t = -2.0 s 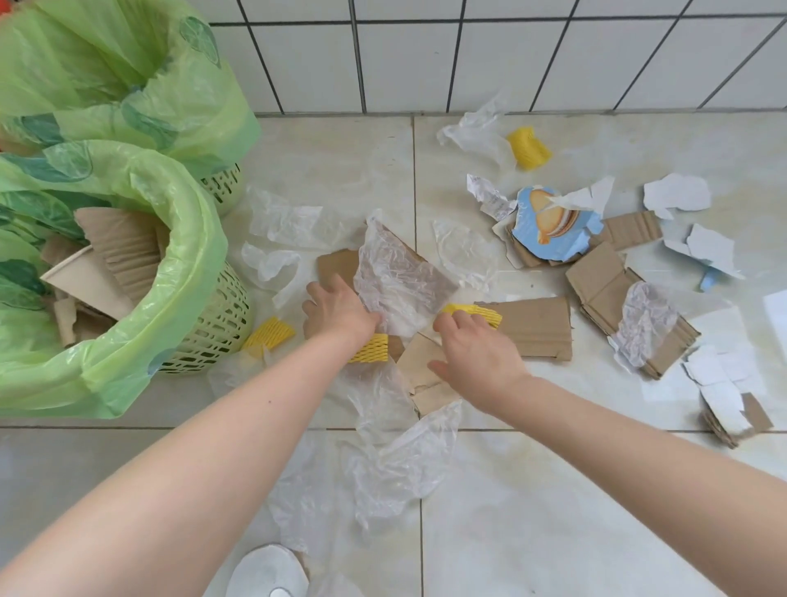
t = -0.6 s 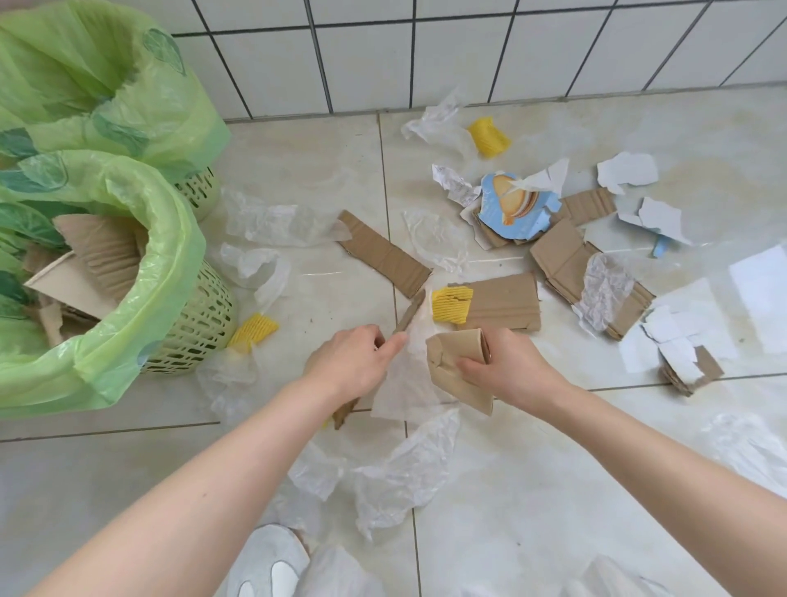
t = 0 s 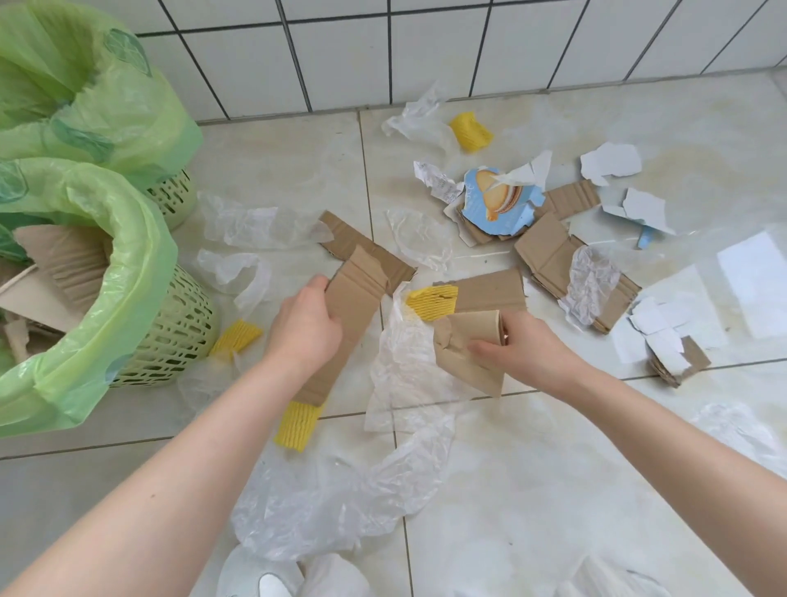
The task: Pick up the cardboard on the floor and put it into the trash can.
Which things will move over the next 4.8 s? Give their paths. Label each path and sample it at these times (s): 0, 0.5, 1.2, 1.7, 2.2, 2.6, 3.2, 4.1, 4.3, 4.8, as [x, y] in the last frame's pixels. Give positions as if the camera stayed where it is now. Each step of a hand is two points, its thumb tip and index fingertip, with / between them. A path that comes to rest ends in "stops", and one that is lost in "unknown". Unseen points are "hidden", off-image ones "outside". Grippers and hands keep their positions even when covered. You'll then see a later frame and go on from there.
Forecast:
long wide cardboard piece: [342, 322] [339, 267] [363, 286] [354, 299] [318, 271] [208, 294] outside [29, 276] [20, 278] outside
folded tan cardboard piece: [467, 350] [510, 323] [503, 341] [506, 348] [501, 334] [381, 336] outside outside [22, 317] [45, 313]
narrow brown cardboard strip: [366, 246] [366, 246] [307, 248] [294, 270] hidden hidden hidden hidden hidden hidden
rectangular brown cardboard piece: [486, 293] [486, 293] [475, 314] [483, 308] [484, 285] [332, 278] outside [48, 308] [48, 301] [47, 282]
left hand: [327, 312]/[332, 292] [351, 260]/[354, 252] [355, 294]/[374, 265] [356, 315]/[364, 281] [308, 274]/[303, 257] [204, 286]/[173, 266] outside [34, 311]/outside outside [46, 287]/[61, 269]
right hand: [470, 342]/[472, 338] [514, 315]/[508, 303] [504, 338]/[506, 308] [516, 346]/[522, 318] [525, 332]/[522, 319] [397, 335]/[391, 298] [59, 198]/[35, 127] outside [71, 269]/[36, 261] [177, 237]/[188, 248]

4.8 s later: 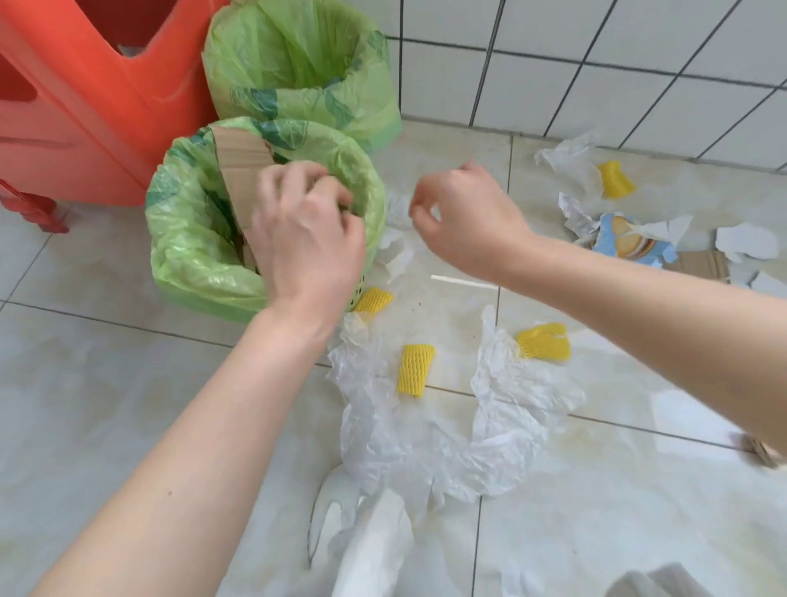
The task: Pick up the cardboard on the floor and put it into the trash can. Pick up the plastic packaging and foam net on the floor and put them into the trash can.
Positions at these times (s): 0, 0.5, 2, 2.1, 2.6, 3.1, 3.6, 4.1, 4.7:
rectangular brown cardboard piece: [330, 207] [331, 191] stops
large folded cardboard piece: [680, 310] [680, 310] [697, 345] [688, 346] [654, 359] [624, 337] [606, 295] [608, 297] [661, 264]
torn white and brown cardboard scraps: hidden hidden [750, 442] [747, 424] [734, 457] [727, 395] [671, 251] [661, 252] outside
blue printed carton piece: [632, 241] [632, 241] [632, 241] [632, 241] [632, 241] [632, 241] [632, 241] [664, 229] outside
left hand: [336, 210]/[340, 200] [552, 336]/[555, 333] [681, 344]/[717, 305] [677, 352]/[710, 304] [652, 365]/[696, 285] [640, 340]/[621, 326] [599, 287]/[600, 273] [599, 287]/[589, 268] [659, 251]/[640, 252]
right hand: [427, 201]/[419, 211] [651, 352]/[634, 350] [757, 410]/[765, 389] [767, 404]/[776, 407] [745, 450]/[761, 443] [750, 402]/[749, 384] [692, 236]/[687, 236] [673, 249]/[675, 247] outside

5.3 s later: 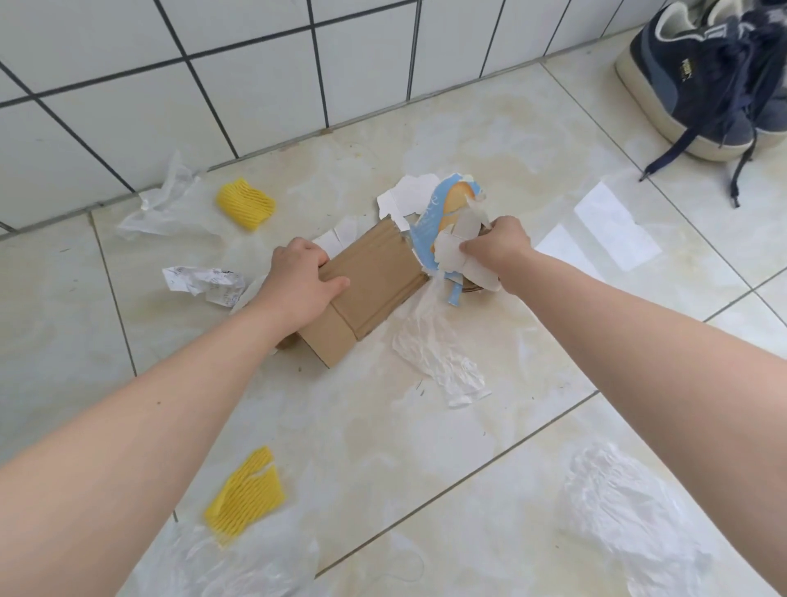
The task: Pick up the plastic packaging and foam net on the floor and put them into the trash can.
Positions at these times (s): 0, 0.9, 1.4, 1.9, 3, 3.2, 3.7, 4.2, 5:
large folded cardboard piece: [360, 289] [267, 242] [84, 342] outside hidden outside outside outside outside
torn white and brown cardboard scraps: [467, 252] [482, 258] [438, 263] [171, 439] hidden outside outside outside outside
blue printed carton piece: [443, 215] [455, 207] [391, 185] [75, 356] hidden outside outside outside outside
white carton scrap with blue tab: [455, 283] [461, 294] [411, 328] [140, 550] hidden hidden hidden hidden hidden
left hand: [346, 271]/[331, 266] [234, 221]/[224, 227] [2, 346]/outside outside unknown
right hand: [468, 241]/[480, 237] [477, 247]/[494, 233] [425, 245]/[447, 220] [115, 448]/[132, 393] unknown

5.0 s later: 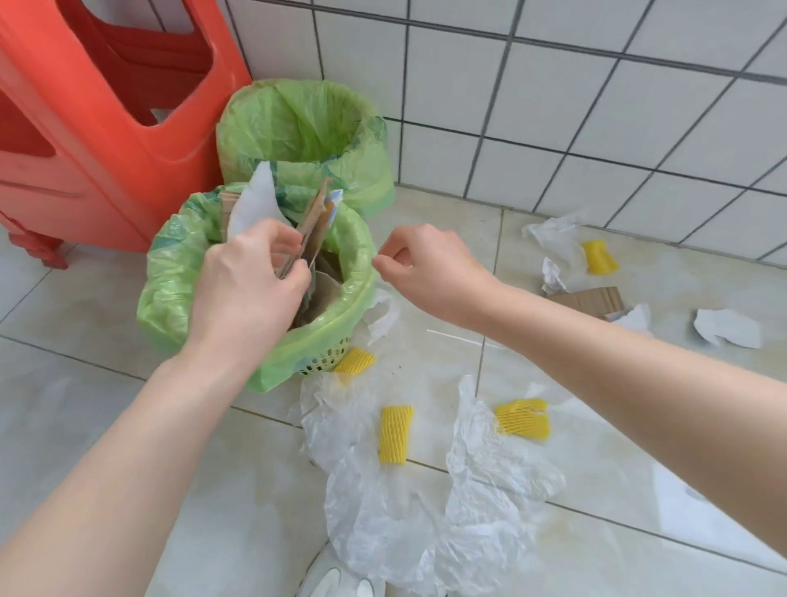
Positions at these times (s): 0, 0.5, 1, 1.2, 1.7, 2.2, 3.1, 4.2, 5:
torn white carton piece: [728, 327] [728, 327] [728, 327] [728, 327] [728, 327] [728, 327] [695, 339] [677, 344] [558, 377]
long corrugated cardboard strip: [585, 303] [585, 303] [585, 303] [585, 303] [585, 303] [585, 303] [579, 316] [573, 312] [581, 321]
crumpled printed white paper: [552, 276] [552, 276] [552, 276] [552, 276] hidden hidden [571, 319] [566, 316] [575, 322]
small square cardboard piece: [590, 347] [590, 347] [590, 347] [590, 347] [590, 347] [590, 347] [590, 347] [590, 347] [582, 389]
flattened white carton piece: [568, 336] [568, 336] [568, 336] [568, 336] [568, 336] [568, 336] [568, 336] [568, 336] [608, 330]
small white carton flap: [633, 320] [633, 320] [633, 320] [633, 320] [617, 333] [636, 350] [661, 333] [696, 324] [600, 353]
left hand: [297, 256]/[299, 236] [469, 337]/[475, 321] [530, 348]/[529, 346] [538, 328]/[534, 327] [564, 285]/[587, 275] [534, 290]/[536, 289] [573, 324]/[557, 301] [567, 332]/[555, 312] [583, 339]/[564, 328]
right hand: [377, 250]/[381, 262] [577, 372]/[571, 377] [629, 380]/[626, 371] [643, 355]/[633, 327] [645, 348]/[617, 315] [639, 370]/[653, 339] [649, 351]/[672, 340] [677, 343]/[703, 326] [591, 374]/[605, 351]

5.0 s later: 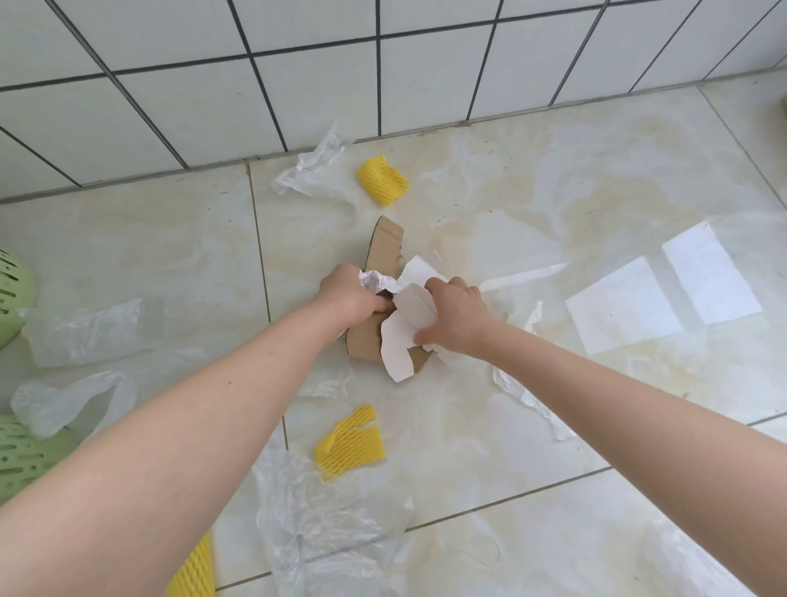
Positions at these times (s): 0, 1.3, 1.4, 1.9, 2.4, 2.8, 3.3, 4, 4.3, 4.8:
torn white carton piece: [403, 338] [201, 383] [124, 423] outside outside outside outside outside outside outside
long corrugated cardboard strip: [375, 286] outside outside hidden hidden hidden outside outside stops
crumpled printed white paper: [379, 282] outside outside hidden hidden hidden outside outside outside outside
small square cardboard piece: [418, 354] [191, 339] [129, 365] outside hidden hidden hidden hidden hidden hidden
flattened white carton piece: [418, 273] outside outside outside hidden hidden outside outside stops
small white carton flap: [417, 308] [259, 385] [200, 419] outside outside outside hidden hidden hidden hidden
left hand: [393, 302]/[373, 292] outside outside outside unknown
right hand: [416, 338]/[425, 299] [242, 358]/[229, 367] [185, 390]/[175, 391] outside outside outside outside outside outside outside

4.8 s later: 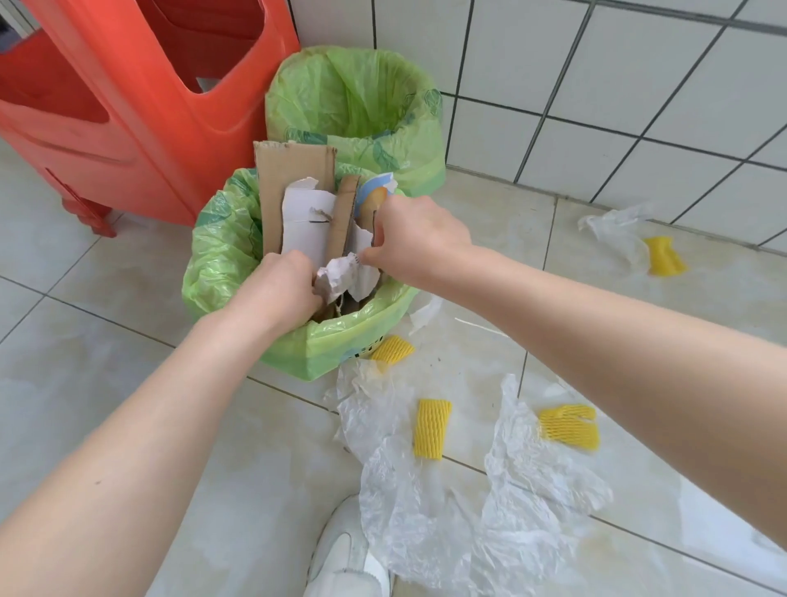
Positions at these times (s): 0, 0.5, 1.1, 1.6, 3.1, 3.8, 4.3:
translucent white plastic sheet: [541, 462] [541, 462] [541, 462] [541, 462] [537, 482] [467, 479] [422, 466]
crumpled clear plastic wrap: [510, 548] [510, 548] [510, 548] [510, 548] outside [607, 571] [601, 488]
torn yellow foam net: [568, 426] [568, 426] [568, 426] [568, 426] [568, 426] [568, 426] [584, 415]
left hand: [315, 294]/[305, 306] [380, 278]/[370, 251] [450, 586]/[466, 516] [413, 522]/[452, 493] [493, 495]/[503, 477] [459, 441]/[440, 465] [430, 414]/[404, 412]
right hand: [366, 246]/[380, 238] [474, 321]/[480, 339] [504, 592]/[508, 540] [499, 582]/[511, 530] outside [601, 578]/[595, 535] [600, 445]/[608, 463]

